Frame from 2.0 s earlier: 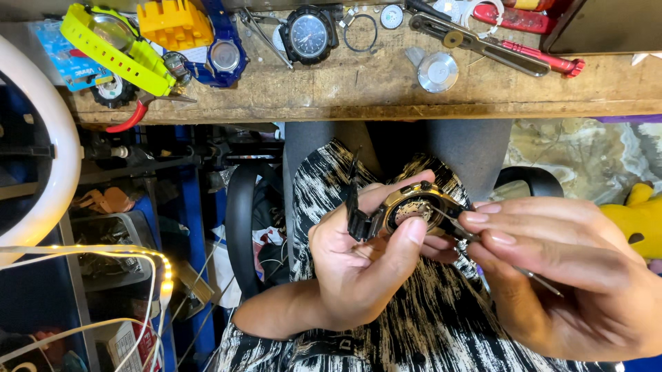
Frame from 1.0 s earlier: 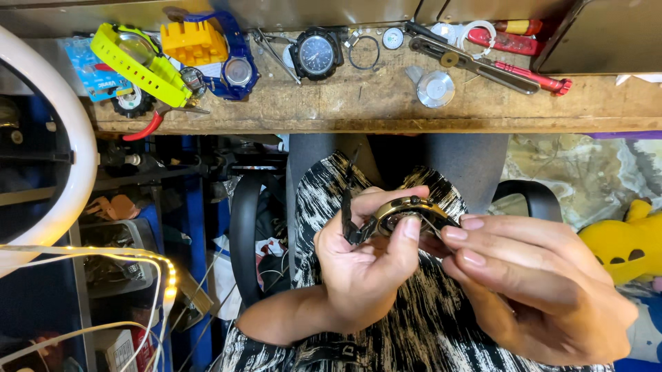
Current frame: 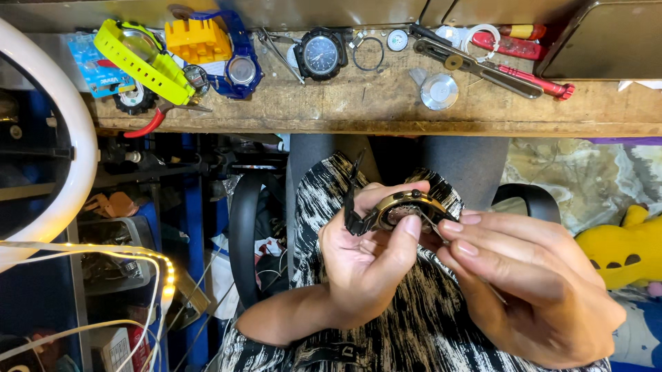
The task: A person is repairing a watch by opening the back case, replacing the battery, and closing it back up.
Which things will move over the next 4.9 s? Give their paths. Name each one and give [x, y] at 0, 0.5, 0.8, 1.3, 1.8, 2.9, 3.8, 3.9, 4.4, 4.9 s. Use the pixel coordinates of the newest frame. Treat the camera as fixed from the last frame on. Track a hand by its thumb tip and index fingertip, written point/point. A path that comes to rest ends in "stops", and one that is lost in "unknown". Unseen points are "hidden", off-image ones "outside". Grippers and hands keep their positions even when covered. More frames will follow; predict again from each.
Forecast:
thin metal tweezers: [460, 254] [460, 266] [452, 262] [454, 257] [450, 257] [465, 258] [473, 268] [474, 269] [476, 269] [478, 265]
left hand: [412, 220]/[416, 187] [409, 224]/[415, 198] [403, 221]/[403, 204] [387, 220]/[409, 195] [408, 215]/[404, 205] [409, 208]/[416, 192] [418, 226]/[424, 199] stops
right hand: [441, 255]/[460, 248] [444, 268]/[456, 256] [434, 256]/[449, 252] [441, 255]/[455, 248] [438, 254]/[450, 244] [438, 258]/[460, 247] [448, 264]/[470, 259] [454, 263]/[476, 258] [459, 261]/[479, 258] [461, 259]/[479, 254]

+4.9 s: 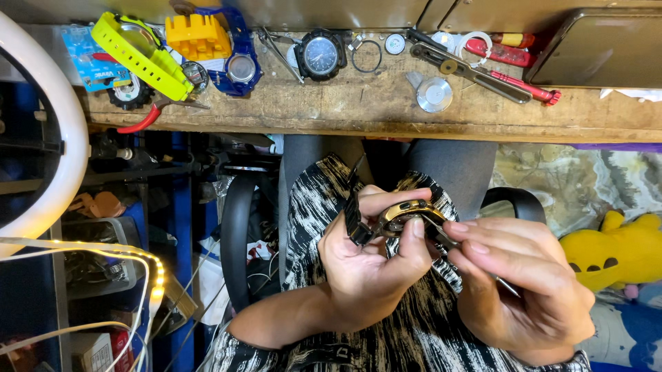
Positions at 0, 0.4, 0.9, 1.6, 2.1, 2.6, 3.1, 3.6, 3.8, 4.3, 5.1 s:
black and gold metal wristwatch: [409, 216] [407, 220] [427, 251] [423, 255] [405, 214] [411, 217] [410, 215] [432, 232] [451, 236] [448, 224] [447, 201]
thin metal tweezers: [476, 260] [473, 254] [495, 238] [508, 242] [455, 242] [445, 240] [441, 240] [519, 241] hidden hidden hidden
left hand: [417, 224]/[423, 195] [412, 216]/[415, 193] [419, 288]/[421, 268] [429, 267]/[432, 270] [415, 210]/[399, 195] [423, 225]/[403, 202] [423, 217]/[407, 194] [414, 216]/[424, 203] [434, 239]/[444, 228] [427, 236]/[442, 234] [406, 179]/[396, 150]
right hand: [460, 254]/[477, 250] [458, 252]/[461, 245] [495, 248]/[486, 228] [501, 252]/[493, 234] [477, 277]/[484, 265] [455, 286]/[451, 273] [468, 294]/[436, 276] [549, 256]/[550, 244] [507, 238]/[496, 222] [485, 240]/[468, 214] [480, 207]/[462, 190]

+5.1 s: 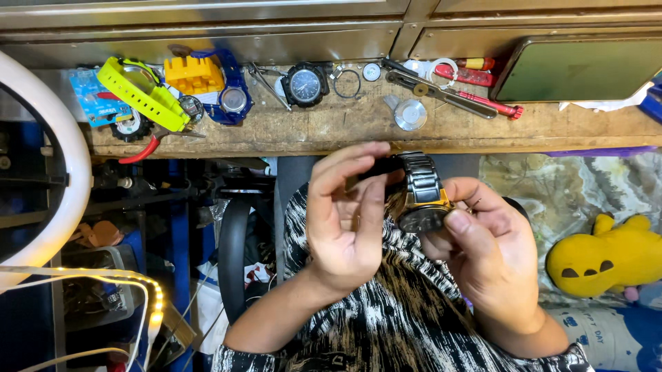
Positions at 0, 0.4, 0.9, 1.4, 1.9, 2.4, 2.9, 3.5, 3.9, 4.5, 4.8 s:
black and gold metal wristwatch: [424, 211] [393, 198] [377, 197] [386, 214] [395, 225] [403, 223] [394, 212] [374, 235] [376, 239] stops
thin metal tweezers: hidden hidden hidden hidden hidden hidden [485, 228] [456, 252] [463, 253] [476, 254] [461, 248]
left hand: [383, 193]/[370, 168] [390, 218]/[394, 195] [342, 205]/[362, 177] [365, 209]/[398, 190] [379, 223]/[412, 200] [391, 247]/[395, 198] [391, 258]/[392, 217] [368, 241]/[368, 277] [377, 247]/[378, 284] [382, 247]/[397, 249] [383, 250]/[398, 227]
right hand: [452, 214]/[437, 200] [421, 208]/[419, 196] [406, 222]/[397, 184] [401, 210]/[394, 170] [418, 202]/[422, 192] [456, 218]/[477, 214] [457, 224]/[479, 218] [485, 257]/[462, 229] [447, 257]/[455, 244] [455, 262]/[450, 251] [452, 249]/[451, 243]

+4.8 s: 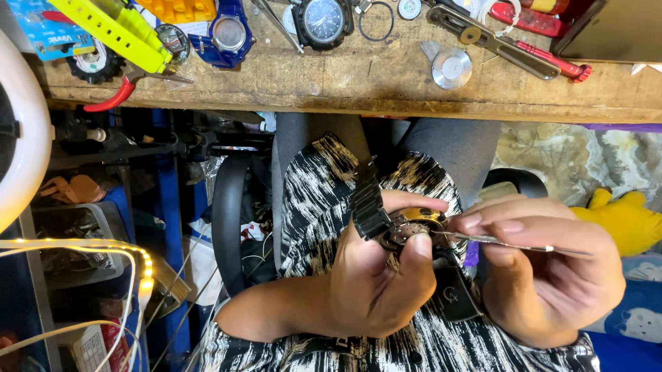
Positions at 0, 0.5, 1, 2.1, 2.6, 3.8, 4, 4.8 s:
black and gold metal wristwatch: [412, 230] [413, 231] [413, 230] [420, 225] [424, 221] [421, 222] [428, 219] [457, 193]
thin metal tweezers: [514, 245] [513, 257] [505, 256] [505, 258] [518, 258] [514, 260] [560, 271] hidden
left hand: [422, 247]/[435, 214] [420, 247]/[431, 214] [419, 249]/[430, 227] [432, 243]/[448, 198] [439, 238]/[453, 192] [435, 238]/[452, 194] [440, 235]/[459, 191] [436, 182]/[495, 186]
right hand: [503, 246]/[500, 237] [496, 254]/[497, 247] [493, 256]/[496, 248] [498, 262]/[502, 253] [506, 256]/[510, 248] [495, 260]/[496, 251] [563, 256]/[572, 249] [483, 230]/[478, 197]

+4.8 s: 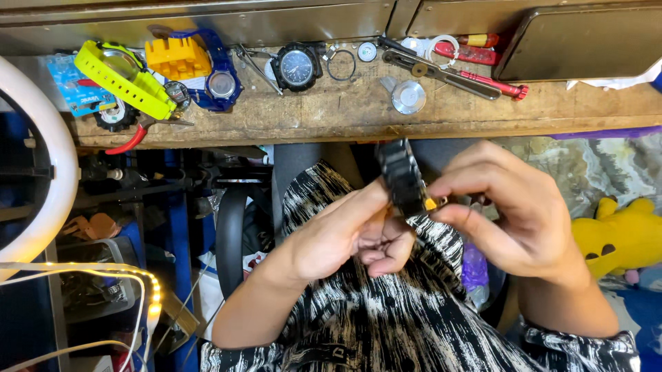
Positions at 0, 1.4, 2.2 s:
left hand: [388, 187]/[444, 189] [390, 160]/[436, 231] [391, 160]/[431, 248]
right hand: [437, 227]/[431, 199] [445, 180]/[438, 185] [447, 179]/[441, 185]

